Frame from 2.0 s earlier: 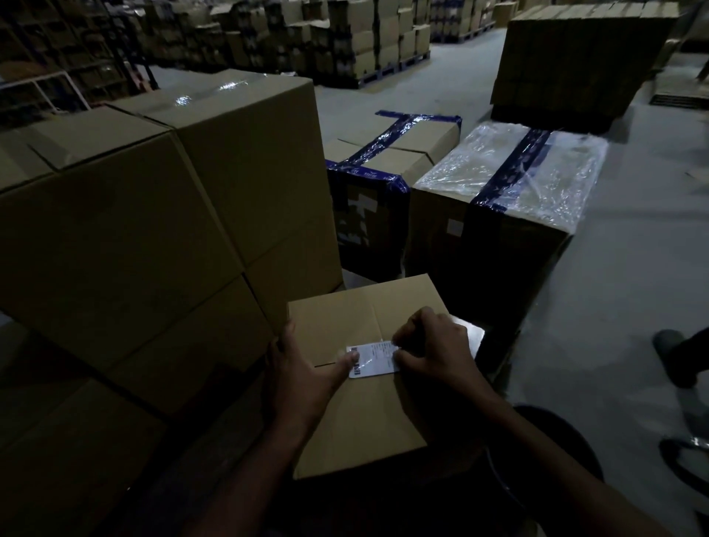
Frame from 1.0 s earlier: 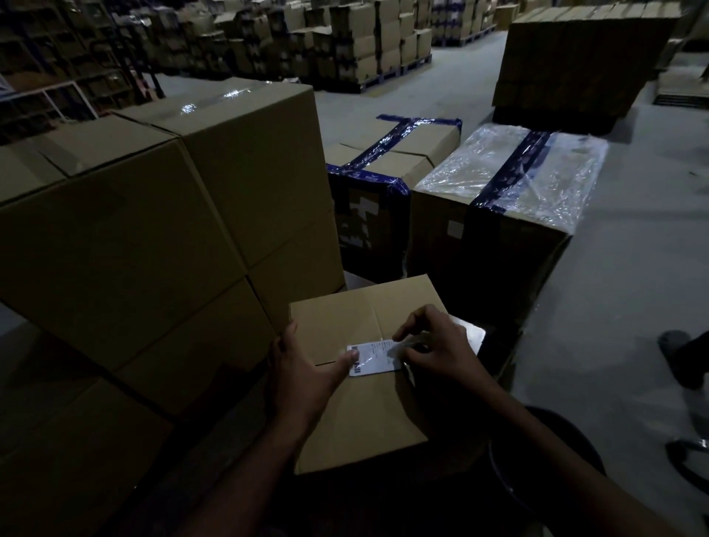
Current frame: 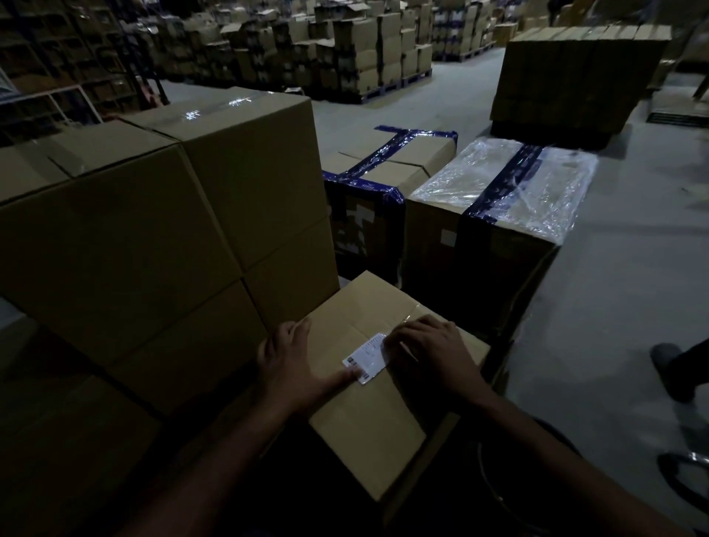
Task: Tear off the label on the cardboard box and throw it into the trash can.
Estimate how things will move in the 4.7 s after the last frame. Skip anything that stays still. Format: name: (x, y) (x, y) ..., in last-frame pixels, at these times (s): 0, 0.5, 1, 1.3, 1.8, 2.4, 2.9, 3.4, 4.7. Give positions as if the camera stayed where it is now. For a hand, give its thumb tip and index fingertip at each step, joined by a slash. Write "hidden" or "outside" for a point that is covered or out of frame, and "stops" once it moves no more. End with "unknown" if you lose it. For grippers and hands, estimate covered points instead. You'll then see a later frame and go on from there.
brown cardboard box: (379, 376) (377, 379) (378, 380) (377, 380) (377, 378) (365, 375) (365, 378) (364, 379) (373, 376)
left hand: (358, 368)/(306, 315) (359, 368)/(306, 318) (360, 367)/(306, 319) (360, 367)/(306, 318) (361, 366)/(307, 318) (333, 367)/(281, 344) (361, 375)/(291, 327) (362, 376)/(293, 327) (356, 361)/(302, 312)
right hand: (390, 348)/(387, 342) (381, 362)/(391, 342) (384, 363)/(394, 343) (384, 366)/(397, 348) (387, 367)/(402, 350) (388, 362)/(392, 338) (369, 361)/(378, 340) (374, 361)/(384, 340) (372, 353)/(380, 329)

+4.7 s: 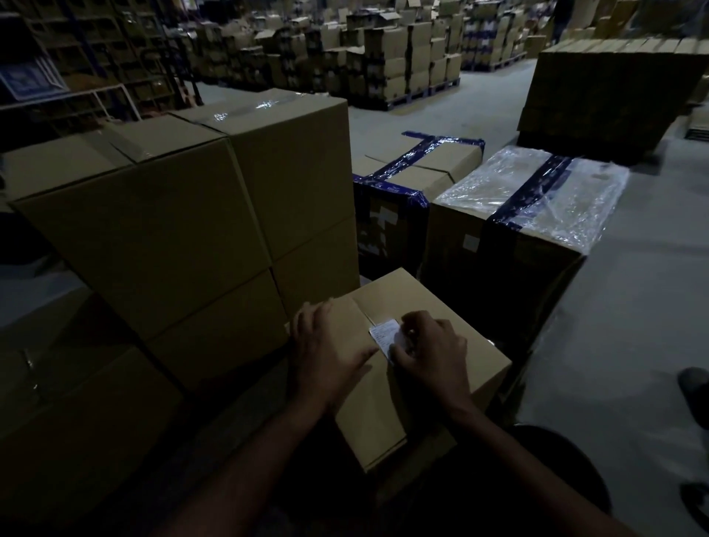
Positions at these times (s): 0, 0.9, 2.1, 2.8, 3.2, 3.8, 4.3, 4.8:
brown cardboard box: (393, 365) (393, 367) (379, 375) stops
left hand: (378, 349)/(328, 300) (383, 346)/(331, 292) (385, 353)/(322, 310) (353, 343)/(305, 314) (359, 349)/(291, 315) (365, 351)/(299, 312) (365, 353)/(298, 312) (366, 352)/(299, 305)
right hand: (394, 344)/(402, 322) (405, 369)/(411, 353) (402, 361)/(408, 344) (402, 368)/(400, 356) (397, 357)/(399, 342) (398, 365)/(403, 349) (400, 360)/(407, 345) (405, 374)/(411, 358)

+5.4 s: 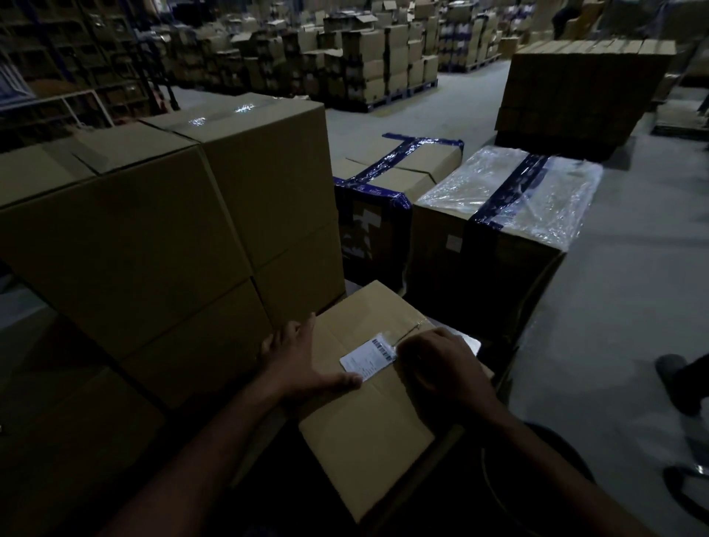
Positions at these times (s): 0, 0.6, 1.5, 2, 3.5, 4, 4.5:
brown cardboard box: (374, 387) (374, 388) (373, 384) (373, 382) (358, 385) stops
white barcode label: (368, 357) (368, 357) (368, 357) (362, 351) (351, 354) (365, 338) (484, 399)
left hand: (362, 377)/(310, 308) (364, 375)/(304, 323) (363, 370)/(301, 318) (363, 375)/(297, 326) (345, 371)/(294, 315) (307, 340)/(296, 326) (366, 362)/(359, 335)
right hand: (403, 360)/(399, 352) (395, 366)/(400, 350) (395, 379)/(402, 363) (384, 350)/(384, 328) (347, 329)/(351, 316) (374, 322)/(373, 305) (506, 394)/(511, 384)

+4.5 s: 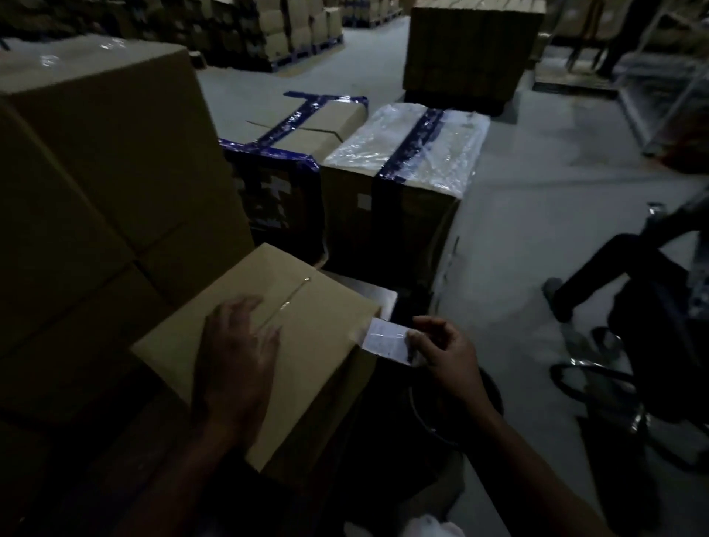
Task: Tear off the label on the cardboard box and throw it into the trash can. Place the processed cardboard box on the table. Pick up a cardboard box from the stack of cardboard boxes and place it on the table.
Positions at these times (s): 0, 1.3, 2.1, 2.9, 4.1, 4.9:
brown cardboard box: (266, 354) (305, 348) (290, 363) outside outside outside
left hand: (273, 330)/(261, 303) (432, 319)/(423, 308) (284, 390)/(205, 424) unknown
right hand: (409, 333)/(413, 323) (429, 329)/(433, 321) (338, 326)/(337, 284) outside outside unknown

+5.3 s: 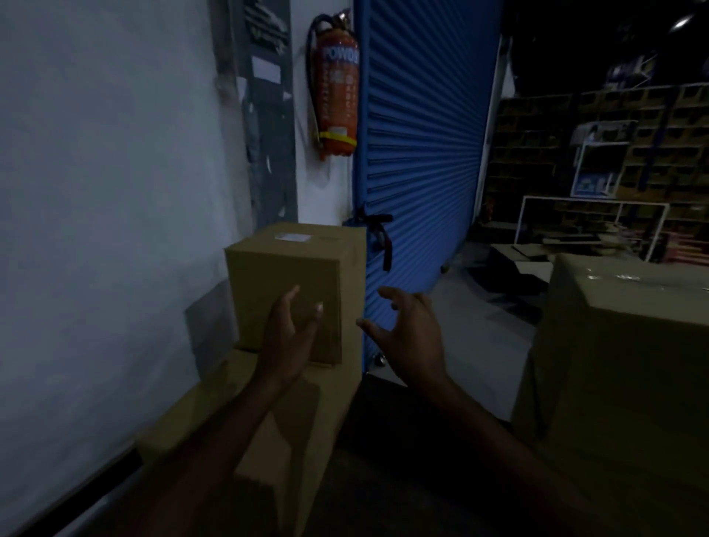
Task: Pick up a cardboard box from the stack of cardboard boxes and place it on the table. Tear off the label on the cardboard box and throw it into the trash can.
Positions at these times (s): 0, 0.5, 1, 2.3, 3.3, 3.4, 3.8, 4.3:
brown cardboard box: (297, 290) (295, 288) (300, 284) outside outside outside outside outside
left hand: (318, 303)/(296, 284) (253, 250)/(232, 238) (268, 273)/(244, 236) outside outside outside outside outside
right hand: (357, 324)/(381, 290) (303, 280)/(327, 249) (323, 284)/(341, 248) outside outside outside outside outside

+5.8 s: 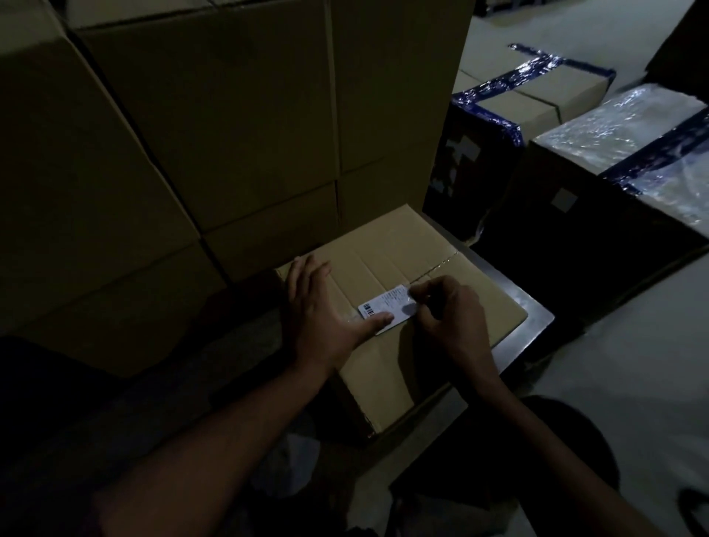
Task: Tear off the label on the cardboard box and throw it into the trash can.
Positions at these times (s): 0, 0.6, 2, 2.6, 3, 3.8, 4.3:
brown cardboard box: (393, 319) (395, 319) (400, 323) (383, 324) (385, 324) (384, 328) (398, 336)
left hand: (388, 311)/(327, 263) (389, 311)/(328, 263) (370, 288)/(327, 266) (379, 311)/(304, 252) (382, 314)/(312, 256) (360, 298)/(311, 258) (363, 361)/(332, 329)
right hand: (416, 306)/(412, 294) (423, 303)/(422, 296) (415, 333)/(424, 324) (400, 305)/(407, 281) (410, 303)/(419, 282) (413, 339)/(423, 323) (431, 301)/(433, 288)

